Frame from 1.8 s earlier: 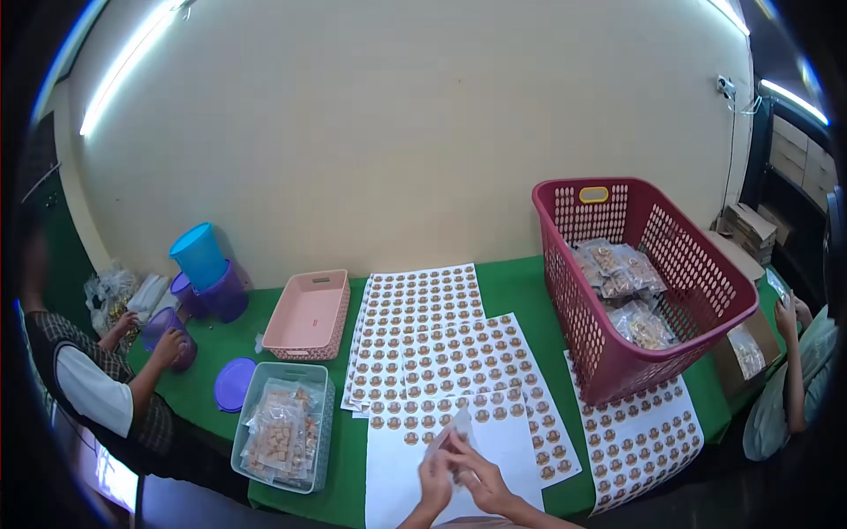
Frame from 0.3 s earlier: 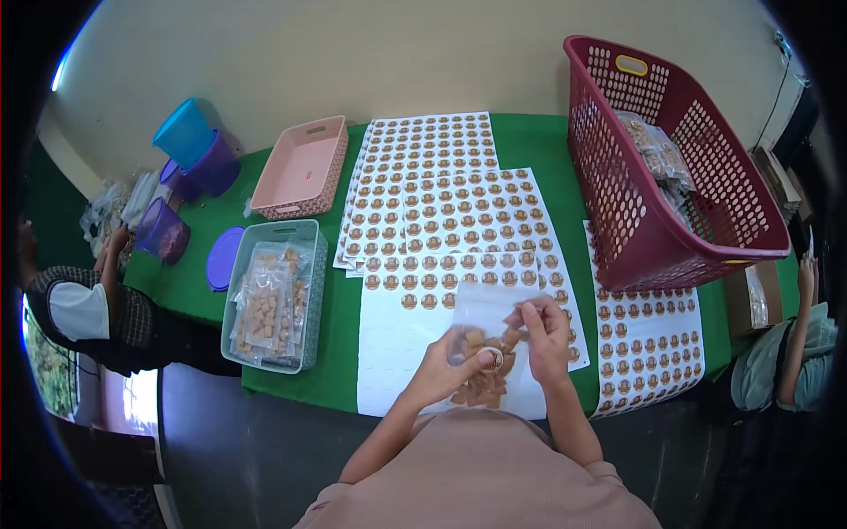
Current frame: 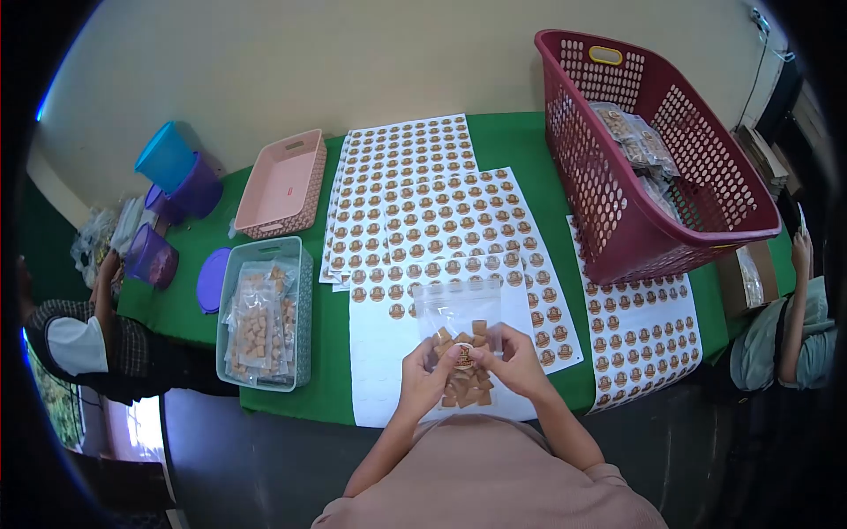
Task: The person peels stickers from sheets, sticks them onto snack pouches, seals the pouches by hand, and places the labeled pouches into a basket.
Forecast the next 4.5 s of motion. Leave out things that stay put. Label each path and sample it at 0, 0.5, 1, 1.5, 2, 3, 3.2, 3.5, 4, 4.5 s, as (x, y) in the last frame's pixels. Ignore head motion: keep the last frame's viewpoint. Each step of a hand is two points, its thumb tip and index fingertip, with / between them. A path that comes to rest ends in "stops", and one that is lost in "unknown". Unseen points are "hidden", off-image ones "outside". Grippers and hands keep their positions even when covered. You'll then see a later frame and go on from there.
clear snack pouch: (461, 344) (473, 328) (673, 63) hidden hidden hidden hidden hidden hidden hidden
clear snack pouch: (255, 324) (255, 324) (255, 324) (255, 324) (249, 319) (329, 323) (405, 320) (447, 339) (392, 306) (457, 305)
round label sticker: hidden hidden hidden hidden hidden hidden hidden hidden (487, 276) (490, 329)
left hand: (458, 347)/(457, 340) (457, 350)/(452, 331) (367, 305)/(369, 294) (307, 336)/(311, 330) (248, 340)/(235, 335) (333, 350)/(320, 318) (409, 349)/(409, 315) (428, 351)/(444, 329) (379, 326)/(387, 290) (453, 338)/(446, 302)
right hand: (474, 352)/(475, 339) (503, 368)/(505, 335) (694, 73)/(707, 84) (671, 76)/(673, 75) (533, 322)/(526, 306) (445, 341)/(447, 318) (446, 340)/(447, 313) (437, 330)/(434, 299) (485, 287)/(488, 272) (496, 344)/(497, 330)

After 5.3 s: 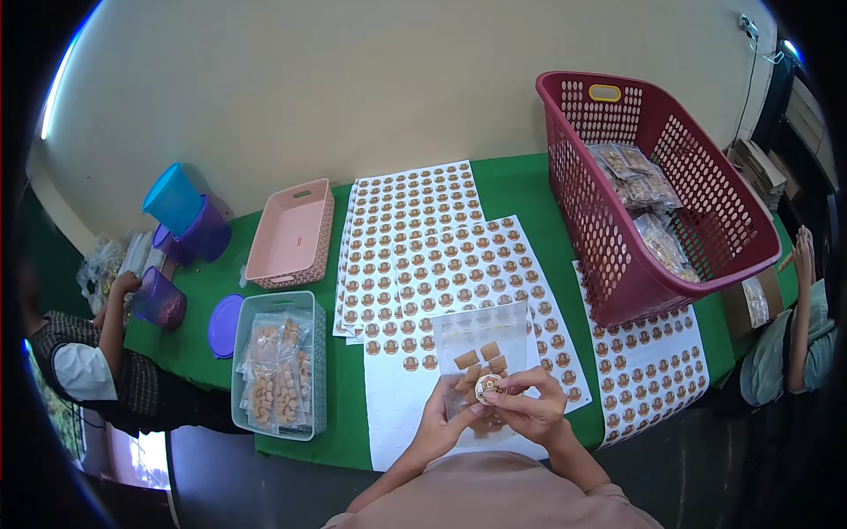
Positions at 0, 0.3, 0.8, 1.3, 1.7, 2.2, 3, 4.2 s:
clear snack pouch: (482, 370) (483, 369) (479, 386) (476, 407) (489, 420) (481, 409) (492, 402) (477, 410)
round label sticker: (490, 389) (489, 387) (484, 401) (482, 423) (494, 433) (482, 416) (491, 408) (481, 415)
left hand: (481, 404)/(473, 378) (483, 403)/(474, 377) (480, 418)/(469, 391) (477, 436)/(465, 406) (484, 445)/(476, 416) (484, 435)/(472, 407) (486, 404)/(481, 374) (479, 423)/(479, 431)
right hand: (493, 403)/(489, 397) (495, 403)/(491, 395) (493, 416)/(487, 409) (489, 437)/(485, 433) (500, 440)/(496, 444) (496, 428)/(490, 422) (500, 404)/(520, 389) (487, 415)/(509, 415)

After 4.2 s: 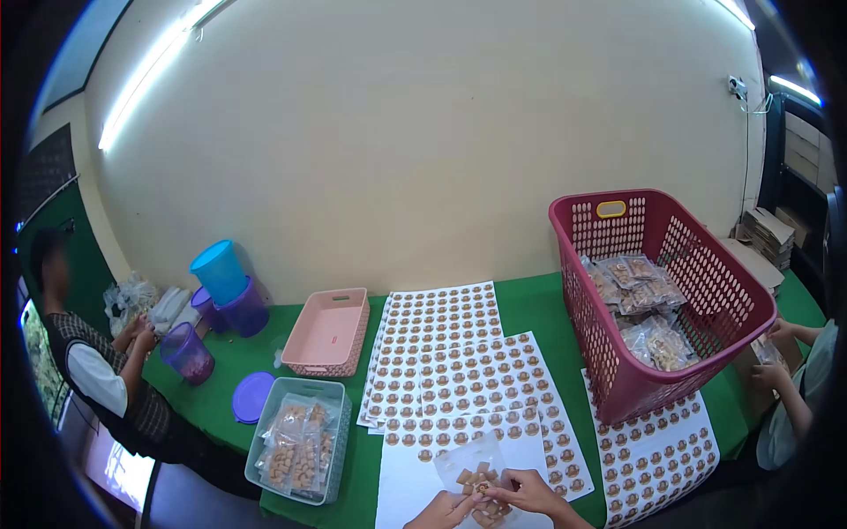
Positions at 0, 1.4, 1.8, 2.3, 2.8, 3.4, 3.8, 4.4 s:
clear snack pouch: (478, 484) (507, 504) (492, 497) (498, 495) (488, 490) (484, 486) (483, 483) (488, 494)
round label sticker: (482, 492) (508, 510) (491, 501) (499, 498) (491, 491) hidden hidden hidden
left hand: (478, 497)/(480, 506) (503, 516)/(505, 515) (487, 501)/(496, 494) (491, 494)/(500, 491) (493, 492)/(491, 473) (489, 491)/(480, 465) (468, 471)/(467, 457) (481, 469)/(482, 470)
right hand: (487, 491)/(507, 494) (512, 511)/(512, 512) (501, 503)/(495, 502) (508, 495)/(500, 494) (507, 490)/(501, 498) (493, 485)/(489, 474) (489, 483)/(482, 477) (483, 500)/(481, 488)

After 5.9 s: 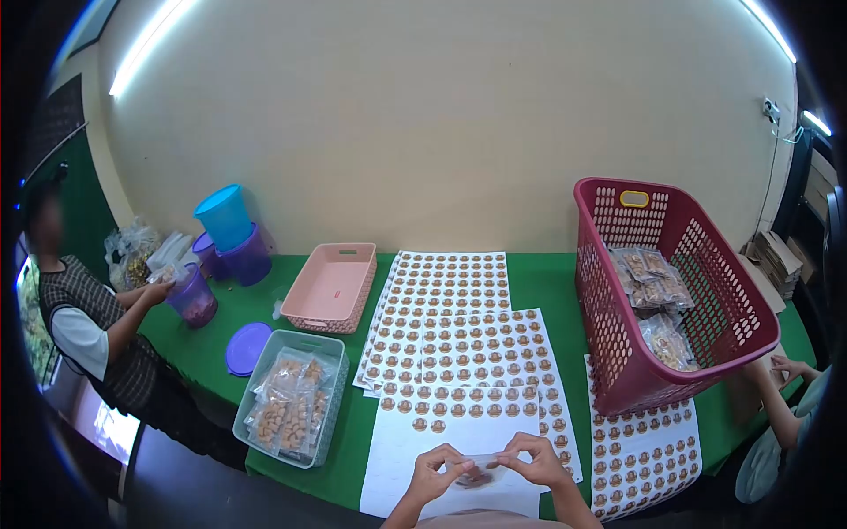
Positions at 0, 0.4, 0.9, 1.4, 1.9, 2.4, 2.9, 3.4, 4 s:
clear snack pouch: (475, 471) (499, 435) (517, 460) (535, 492) (513, 498) (484, 491) (495, 497) (508, 478) (461, 476)
left hand: (470, 466)/(469, 465) (458, 464)/(449, 440) (501, 451)/(511, 439) (530, 479)/(539, 482) (518, 497)/(519, 491) (484, 486)/(483, 482) (470, 490)/(477, 482) (491, 483)/(486, 456) (465, 473)/(466, 451)
right hand: (501, 461)/(499, 459) (516, 442)/(513, 442) (531, 468)/(529, 451) (555, 494)/(555, 485) (529, 498)/(529, 494) (495, 486)/(495, 482) (514, 491)/(511, 484) (524, 483)/(527, 486) (482, 485)/(478, 467)

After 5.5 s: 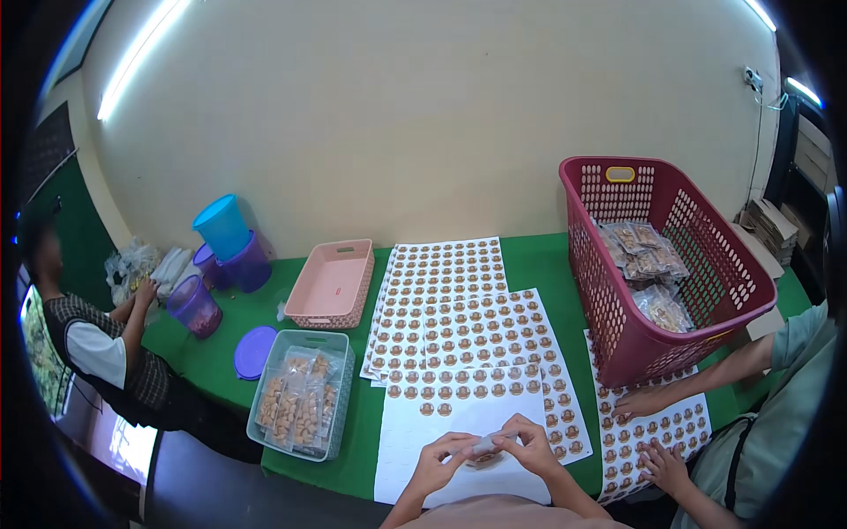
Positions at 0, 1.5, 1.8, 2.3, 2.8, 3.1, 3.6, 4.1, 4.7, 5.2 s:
clear snack pouch: (484, 450) (489, 444) (477, 446) (486, 436) (500, 437) (498, 450) (468, 452) (476, 442) (565, 407) (468, 431)
left hand: (473, 450)/(475, 443) (481, 445)/(487, 436) (472, 448)/(476, 439) (489, 440)/(471, 416) (503, 429)/(495, 404) (503, 433)/(500, 435) (478, 448)/(472, 446) (483, 442)/(479, 436) (460, 411)/(456, 408) (483, 443)/(468, 407)
right hand: (496, 442)/(494, 440) (513, 431)/(502, 430) (490, 442)/(485, 437) (505, 430)/(499, 425) (531, 428)/(508, 416) (512, 433)/(507, 424) (489, 445)/(480, 441) (499, 439)/(501, 437) (578, 410)/(582, 413) (483, 448)/(475, 441)

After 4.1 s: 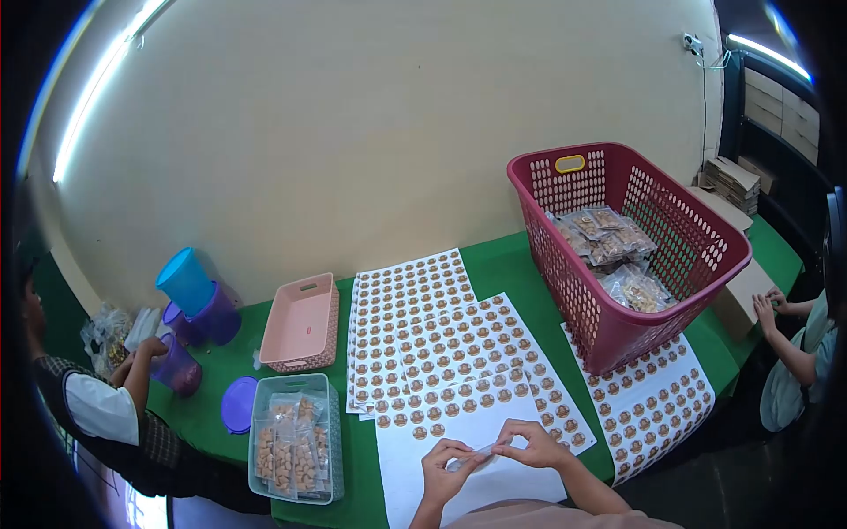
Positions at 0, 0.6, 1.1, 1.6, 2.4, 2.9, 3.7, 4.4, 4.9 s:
clear snack pouch: (474, 459) (556, 407) (463, 450) (481, 470) (497, 459) (483, 442) (501, 511) outside outside
left hand: (481, 458)/(475, 453) (451, 433)/(445, 431) (481, 459)/(457, 428) (470, 459)/(470, 463) (483, 456)/(486, 451) (470, 447)/(462, 425) (507, 489)/(500, 474) (565, 527)/(576, 523) outside
right hand: (496, 452)/(498, 449) (570, 408)/(575, 409) (482, 464)/(473, 459) (485, 454)/(480, 437) (522, 452)/(524, 451) (494, 456)/(491, 436) (521, 504)/(531, 508) outside unknown

